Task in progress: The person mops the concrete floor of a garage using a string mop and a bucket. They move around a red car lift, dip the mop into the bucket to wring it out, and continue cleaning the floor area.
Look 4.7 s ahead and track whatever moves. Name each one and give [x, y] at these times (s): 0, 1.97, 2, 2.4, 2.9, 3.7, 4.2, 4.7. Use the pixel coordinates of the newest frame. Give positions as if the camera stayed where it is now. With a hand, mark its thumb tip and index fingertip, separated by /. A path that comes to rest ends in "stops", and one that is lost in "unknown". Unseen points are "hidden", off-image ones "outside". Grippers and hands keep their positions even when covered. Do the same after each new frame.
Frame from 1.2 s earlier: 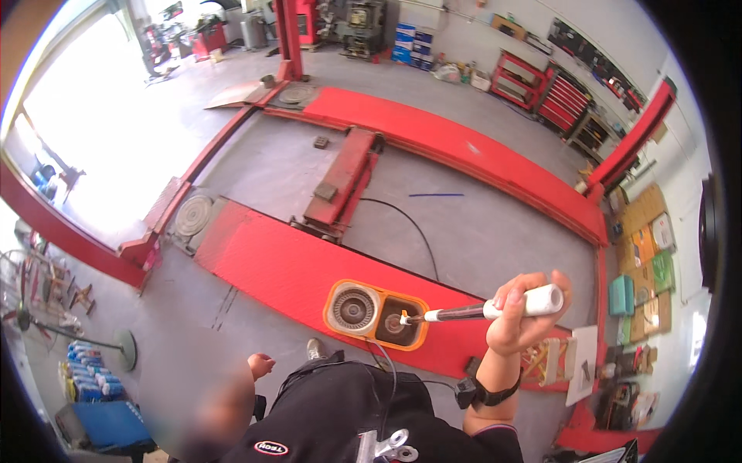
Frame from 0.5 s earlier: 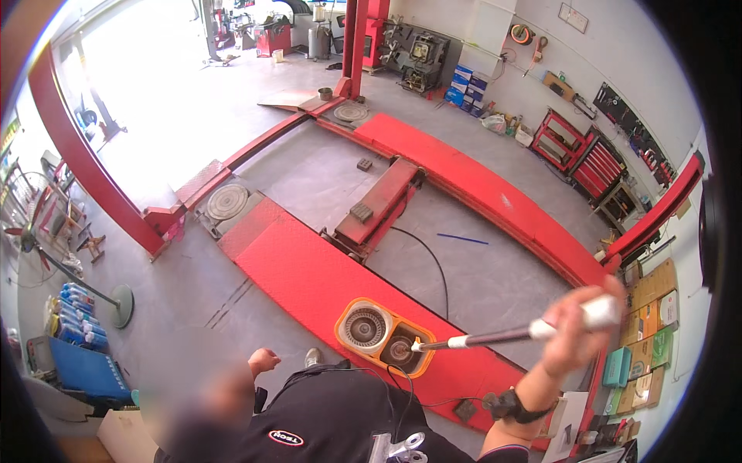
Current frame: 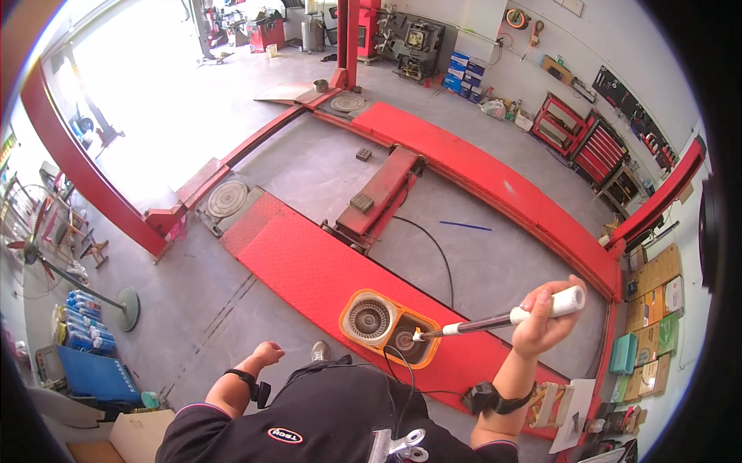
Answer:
string spin mop with metal handle: [475, 325] [458, 317] [454, 320] [473, 314] [492, 318] [492, 295] [429, 278] [408, 273]
left hand: [283, 353]/[280, 354] [237, 356]/[236, 357] [236, 362]/[235, 362] [240, 406]/[239, 406] [231, 377]/[232, 376] [239, 381]/[239, 381] [240, 388]/[240, 389] [242, 391]/[242, 392]
right hand: [548, 295]/[570, 278] [431, 322]/[435, 321] [429, 323]/[432, 322] [487, 288]/[489, 294] [570, 263]/[566, 270] [628, 190]/[623, 203] [518, 176]/[524, 184] [453, 198]/[455, 207]

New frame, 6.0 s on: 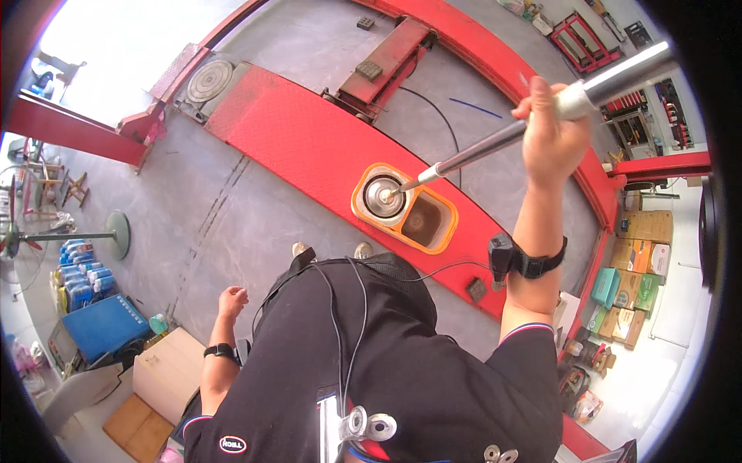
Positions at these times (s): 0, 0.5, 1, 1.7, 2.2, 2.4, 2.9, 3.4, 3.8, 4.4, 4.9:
string spin mop with metal handle: [481, 148] [469, 147] [491, 152] [484, 147] [470, 154] [502, 156] [480, 161] [457, 163] [462, 144] [484, 164] [550, 145]
left hand: [244, 289]/[243, 289] [250, 286]/[249, 286] [252, 289]/[251, 290] [250, 293]/[250, 293] [258, 280]/[258, 283] [257, 285]/[257, 288] [264, 282]/[262, 285] [263, 271]/[262, 276] [248, 291]/[249, 292] [233, 280]/[234, 281] [226, 286]/[227, 287]
right hand: [536, 75]/[536, 100] [516, 93]/[520, 102] unknown

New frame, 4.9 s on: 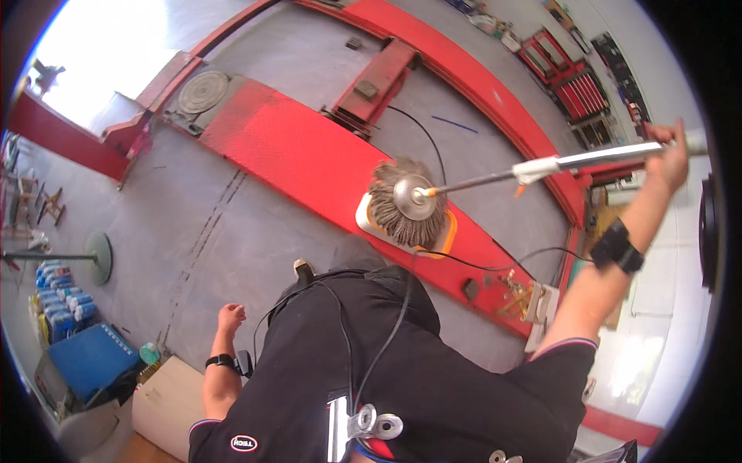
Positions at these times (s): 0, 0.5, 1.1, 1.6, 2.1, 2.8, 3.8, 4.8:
string spin mop with metal handle: [556, 166] [532, 112] outside outside hidden hidden hidden outside
left hand: [241, 306]/[241, 307] [246, 300]/[245, 302] [216, 213]/[214, 218] outside unknown
right hand: [675, 117]/[671, 133] [642, 63]/[638, 72] outside unknown

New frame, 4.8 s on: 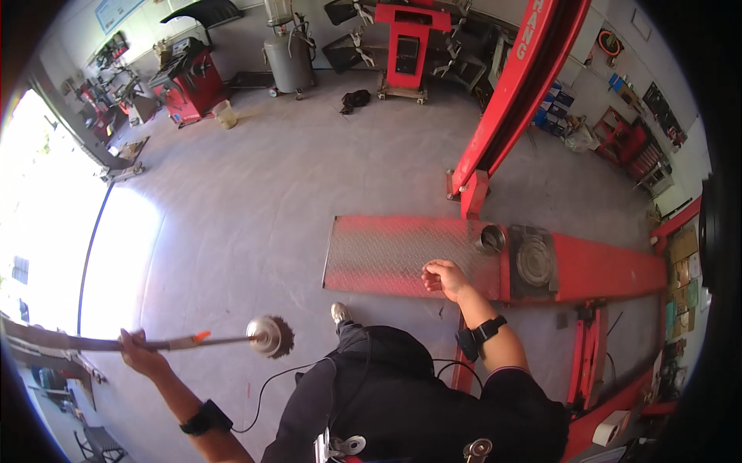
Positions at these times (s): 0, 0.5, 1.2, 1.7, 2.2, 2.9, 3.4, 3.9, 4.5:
string spin mop with metal handle: [145, 345] [141, 291] [150, 166] [177, 115] [194, 88] [214, 70] [216, 69] [213, 73] [209, 89]
left hand: [120, 332]/[135, 340] [145, 280]/[150, 286] [168, 159]/[166, 162] [189, 108]/[187, 112] [203, 86]/[202, 88] [192, 67]/[193, 69] [195, 66]/[196, 68] [194, 72]/[195, 74] [184, 84]/[185, 87]
right hand: [429, 267]/[425, 271] [355, 195]/[355, 199] [354, 197]/[357, 201] [342, 100]/[342, 102] [314, 72]/[315, 73] [301, 44]/[304, 48] [304, 43]/[304, 44] [291, 49]/[291, 50] [287, 67]/[286, 69]

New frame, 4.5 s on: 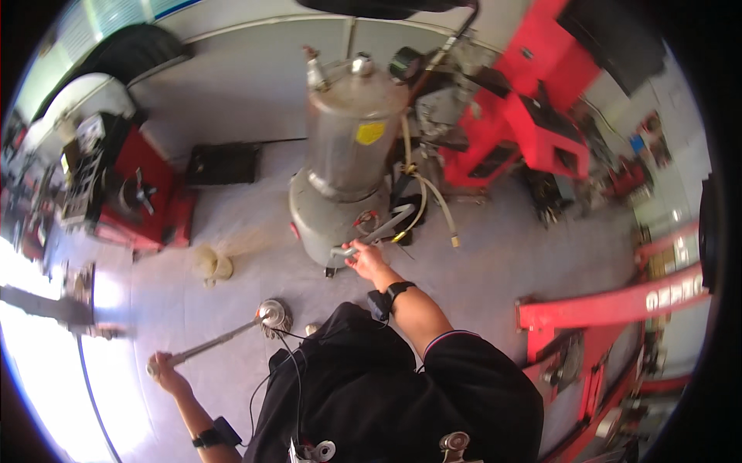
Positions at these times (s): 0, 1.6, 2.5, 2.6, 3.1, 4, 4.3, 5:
string spin mop with metal handle: [215, 341] [252, 356] [269, 367] [270, 367] [254, 371] [239, 381] [226, 372] [212, 372]
grey wheeled oil extractor with clear cylinder: [344, 185] [505, 310] [571, 346] [571, 345] [560, 334] [570, 324] stops
left hand: [157, 355]/[162, 357] [195, 361]/[187, 351] [231, 387]/[223, 382] [232, 387]/[224, 382] [221, 390]/[215, 386] [220, 382]/[220, 381] [207, 367]/[208, 367] [111, 404]/[114, 400]
right hand: [353, 239]/[351, 244] [533, 336]/[538, 336] [605, 326]/[622, 329] [607, 324]/[624, 327] [595, 323]/[609, 322] [492, 313]/[497, 304] [476, 312]/[479, 305] [460, 258]/[460, 255]

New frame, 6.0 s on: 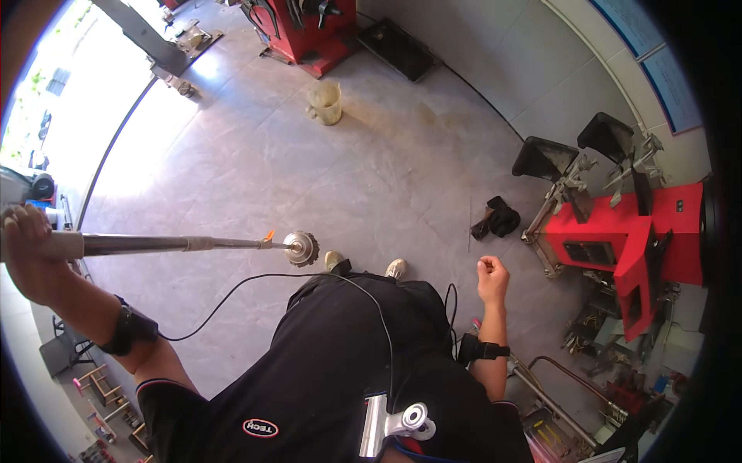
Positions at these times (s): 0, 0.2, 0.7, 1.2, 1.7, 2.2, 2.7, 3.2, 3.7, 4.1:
string spin mop with metal handle: [180, 244] [171, 244] [153, 191] [140, 132] [132, 71] [117, 59] [115, 56] [113, 33] [107, 127] [85, 184]
left hand: [14, 238]/[22, 228] [22, 244]/[30, 242] [31, 185]/[38, 191] [31, 141]/[37, 142] [65, 76]/[69, 75] [62, 73]/[63, 78] [69, 73]/[69, 81] [86, 43]/[85, 50] [43, 131]/[45, 141] [27, 201]/[31, 209]
right hand: [480, 263]/[482, 261] [468, 254]/[471, 252] [450, 220]/[453, 220] [405, 119]/[408, 120] [382, 87]/[386, 89] [353, 61]/[356, 63] [320, 33]/[321, 33] [223, 38]/[223, 39] [156, 126]/[151, 133] [132, 162]/[135, 164]

